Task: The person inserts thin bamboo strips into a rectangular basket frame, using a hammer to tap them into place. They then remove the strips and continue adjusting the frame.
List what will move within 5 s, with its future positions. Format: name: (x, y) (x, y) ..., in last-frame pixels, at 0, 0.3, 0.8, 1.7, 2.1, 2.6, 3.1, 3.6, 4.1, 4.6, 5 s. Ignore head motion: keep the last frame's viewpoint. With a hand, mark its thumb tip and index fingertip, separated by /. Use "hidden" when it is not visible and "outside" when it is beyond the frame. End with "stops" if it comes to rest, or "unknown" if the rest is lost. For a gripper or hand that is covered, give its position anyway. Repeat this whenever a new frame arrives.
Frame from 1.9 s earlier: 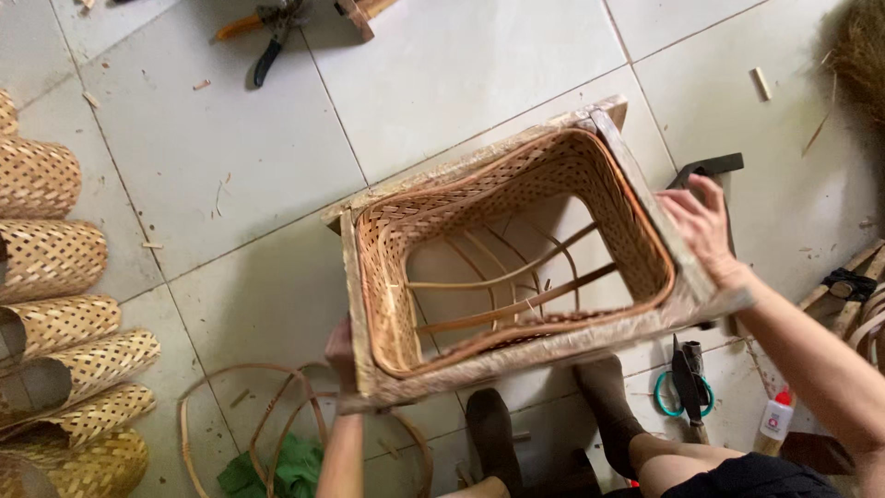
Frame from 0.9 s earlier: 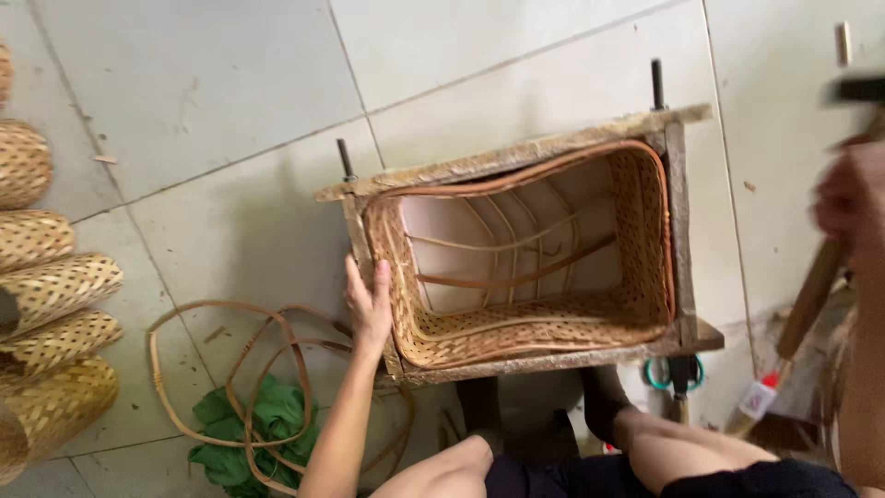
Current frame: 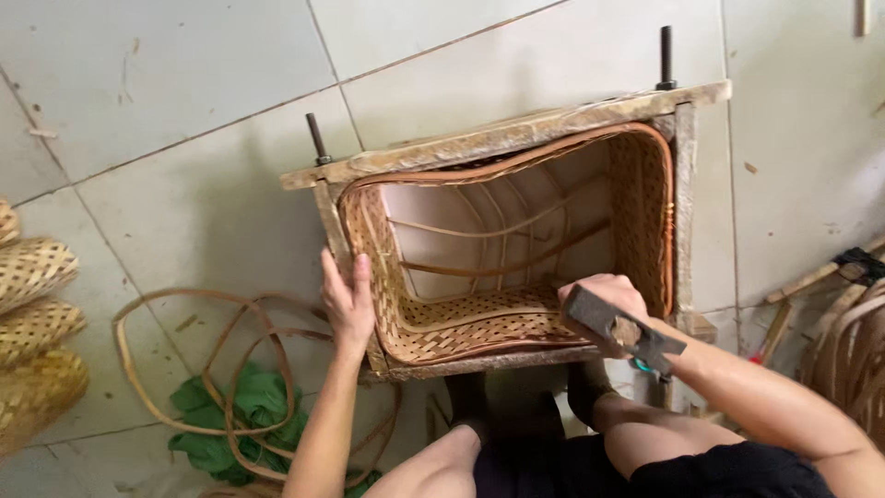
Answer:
wooden mold with woven basket and orange end panel: (509, 242) (521, 241) (534, 222) (537, 221) (538, 217) (534, 221) (521, 221) (502, 222) (504, 225) (527, 167) (499, 200)
hammer with wooden handle: (615, 325) (565, 331) (474, 338) (432, 206) (489, 230) (561, 201) (655, 219) (808, 122) (767, 199) stops
left hand: (358, 261)/(344, 249) (363, 257)/(343, 244) (369, 243)/(342, 226) (373, 231)/(345, 212) (374, 229)/(346, 214) (371, 239)/(354, 223) (366, 236)/(337, 224) (345, 242)/(336, 212) (361, 254)/(352, 214) (297, 264)/(283, 241) (330, 245)/(318, 227)
right hand: (571, 329)/(574, 324) (527, 344)/(522, 336) (429, 338)/(431, 335) (399, 180)/(398, 175) (504, 261)/(501, 233) (536, 196)/(537, 181) (617, 189)/(625, 193) (789, 103)/(806, 118) (654, 179)/(657, 161) (711, 175)/(720, 148) (657, 172)/(658, 139)

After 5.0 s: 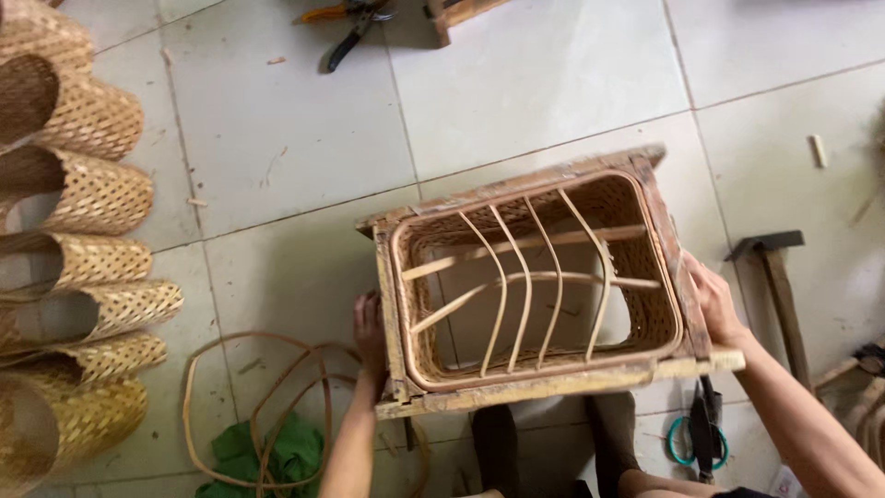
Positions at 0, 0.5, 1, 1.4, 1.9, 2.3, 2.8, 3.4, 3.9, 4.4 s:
wooden mold with woven basket and orange end panel: (536, 284) (530, 291) (535, 285) (530, 287) (533, 284) (532, 283) (522, 291) (520, 294) (521, 293) (532, 289)
hammer with wooden handle: (781, 297) (781, 297) (781, 297) (781, 297) (781, 297) (772, 281) (571, 252) (473, 277) (511, 263) (795, 312)
left hand: (390, 310)/(384, 293) (392, 249)/(391, 236) (399, 276)/(359, 241) (416, 314)/(386, 283) (408, 271)/(377, 274) (411, 281)/(392, 271) (424, 298)/(407, 279) (419, 299)/(410, 277) (419, 302)/(407, 278) (419, 259)/(401, 225)
right hand: (673, 270)/(672, 245) (667, 285)/(658, 261) (665, 271)/(662, 252) (663, 285)/(657, 259) (732, 263)/(746, 243) (756, 262)/(777, 236) (562, 243)/(531, 242) (465, 278)/(434, 247) (491, 264)/(470, 231) (785, 298)/(804, 270)

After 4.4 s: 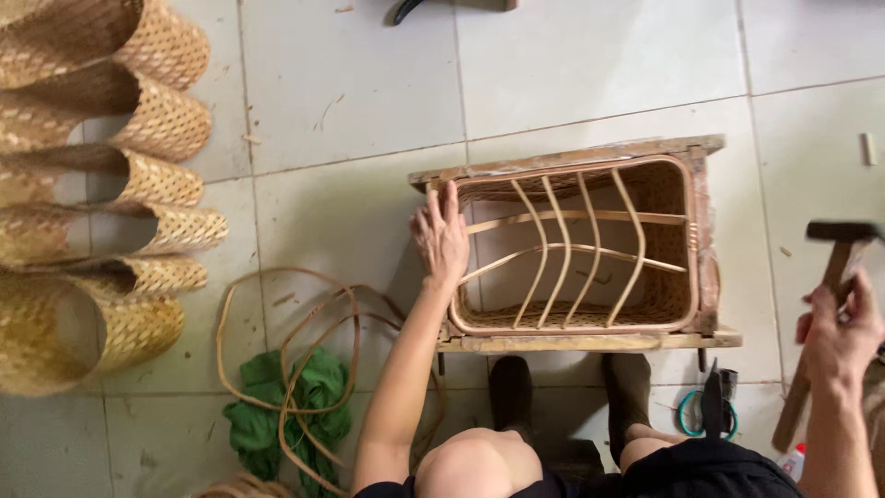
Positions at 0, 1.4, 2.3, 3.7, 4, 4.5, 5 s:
wooden mold with woven basket and orange end panel: (574, 249) (523, 227) (331, 71) stops
hammer with wooden handle: (827, 304) (768, 351) (770, 328) (752, 349) outside outside outside
left hand: (460, 219)/(448, 183) (628, 317)/(655, 330) (509, 275)/(521, 269) (533, 320)/(547, 329) (564, 327)/(569, 332) (543, 276)/(549, 281) (545, 290)/(550, 296)
right hand: (819, 290)/(842, 265) (751, 349)/(777, 336) (735, 313)/(761, 300) (711, 380)/(704, 382) outside/(869, 247) outside outside

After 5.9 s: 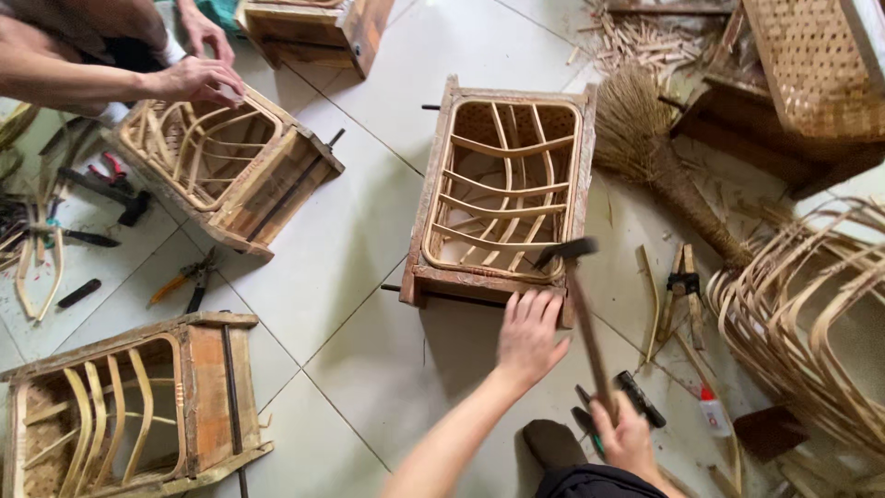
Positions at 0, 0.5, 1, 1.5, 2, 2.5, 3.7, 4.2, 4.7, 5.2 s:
hammer with wooden handle: (588, 332) (641, 345) (627, 351) (621, 338) (613, 303) hidden hidden hidden hidden hidden
dark wooden mold with woven basket: (505, 194) (472, 202) (394, 293) (392, 311) (398, 344) (397, 349) (425, 335) (449, 347) (455, 355) (457, 358)
bunch of thin bamboo strips: (505, 187) (471, 198) (381, 281) (378, 304) (390, 321) (389, 318) (420, 309) (426, 324) (402, 297) (440, 289)
left hand: (569, 340)/(555, 296) (490, 343)/(489, 302) (432, 313)/(428, 293) (455, 346)/(457, 306) (458, 376)/(460, 346) (466, 368)/(462, 341) (408, 368)/(380, 371) (392, 374)/(360, 378) (400, 383)/(380, 385) (396, 390)/(368, 393)
right hand: (597, 403)/(601, 397) (643, 411)/(646, 410) (618, 409)/(623, 410) (625, 393)/(621, 372) unknown

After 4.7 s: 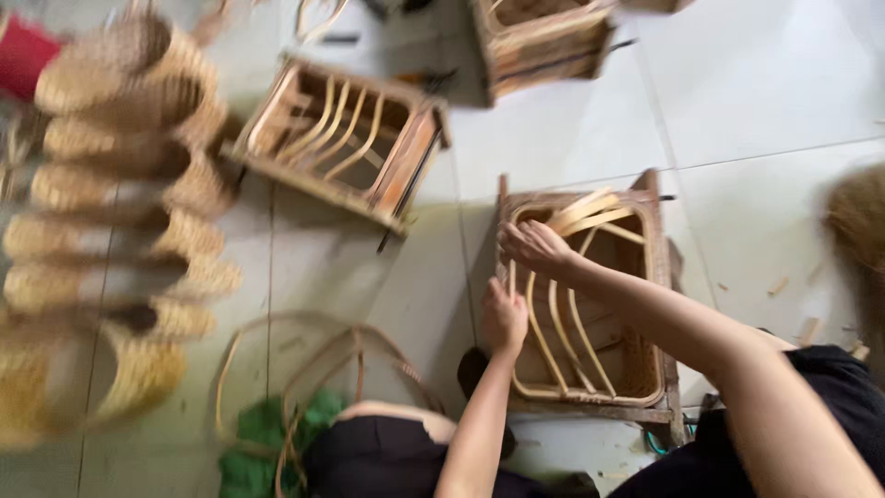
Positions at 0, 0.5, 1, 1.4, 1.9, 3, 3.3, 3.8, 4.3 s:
dark wooden mold with woven basket: (584, 304) (575, 309) (571, 316) (563, 318) (562, 317) (574, 306) stops
bunch of thin bamboo strips: (581, 228) (598, 250) (596, 285) (593, 284) (580, 285) (563, 294) (570, 285) (554, 283) (542, 282)
left hand: (516, 293)/(498, 283) (507, 295)/(483, 282) (505, 299)/(477, 286) (502, 304)/(476, 289) (498, 303)/(471, 290) (504, 279)/(480, 280) (504, 280)/(482, 278) (503, 281)/(480, 284) (536, 257)/(539, 259)
right hand: (508, 252)/(499, 241) (535, 264)/(526, 249) (586, 224)/(587, 230) (565, 225)/(571, 230) (549, 235)/(562, 235) (530, 227)/(542, 240) (532, 228)/(538, 238) (512, 240)/(511, 253) (499, 236)/(495, 189)

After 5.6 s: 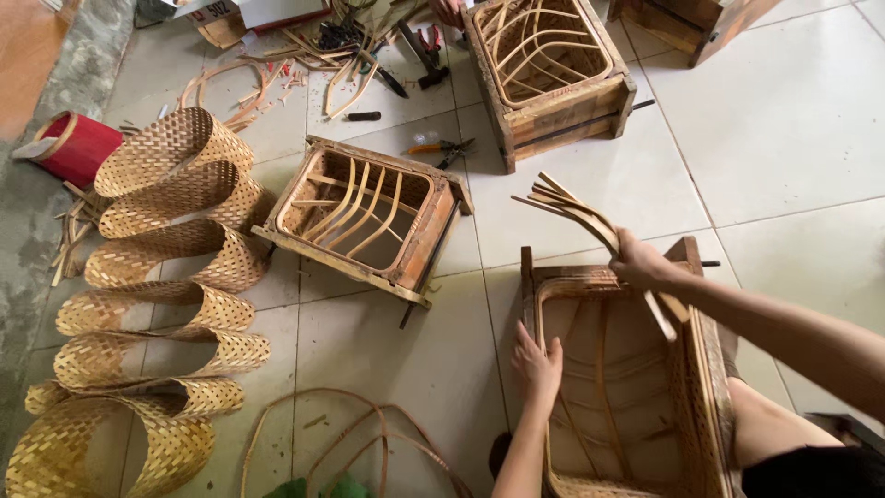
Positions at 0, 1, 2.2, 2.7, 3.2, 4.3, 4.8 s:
bunch of thin bamboo strips: (602, 235) (388, 153) (388, 153) (388, 153) (388, 153) hidden hidden
pair of long bamboo strips: (602, 387) (605, 385) (597, 387) (666, 262) outside stops
short thin bamboo strip: hidden hidden hidden (612, 452) (612, 452) (607, 455) outside
left hand: (555, 338)/(516, 322) (540, 349)/(513, 332) stops
right hand: (611, 261)/(612, 235) (587, 334)/(605, 312) (568, 344)/(578, 328) (685, 287)/(672, 293) (614, 383)/(597, 373) (622, 480)/(624, 474) (651, 358)/(633, 370)

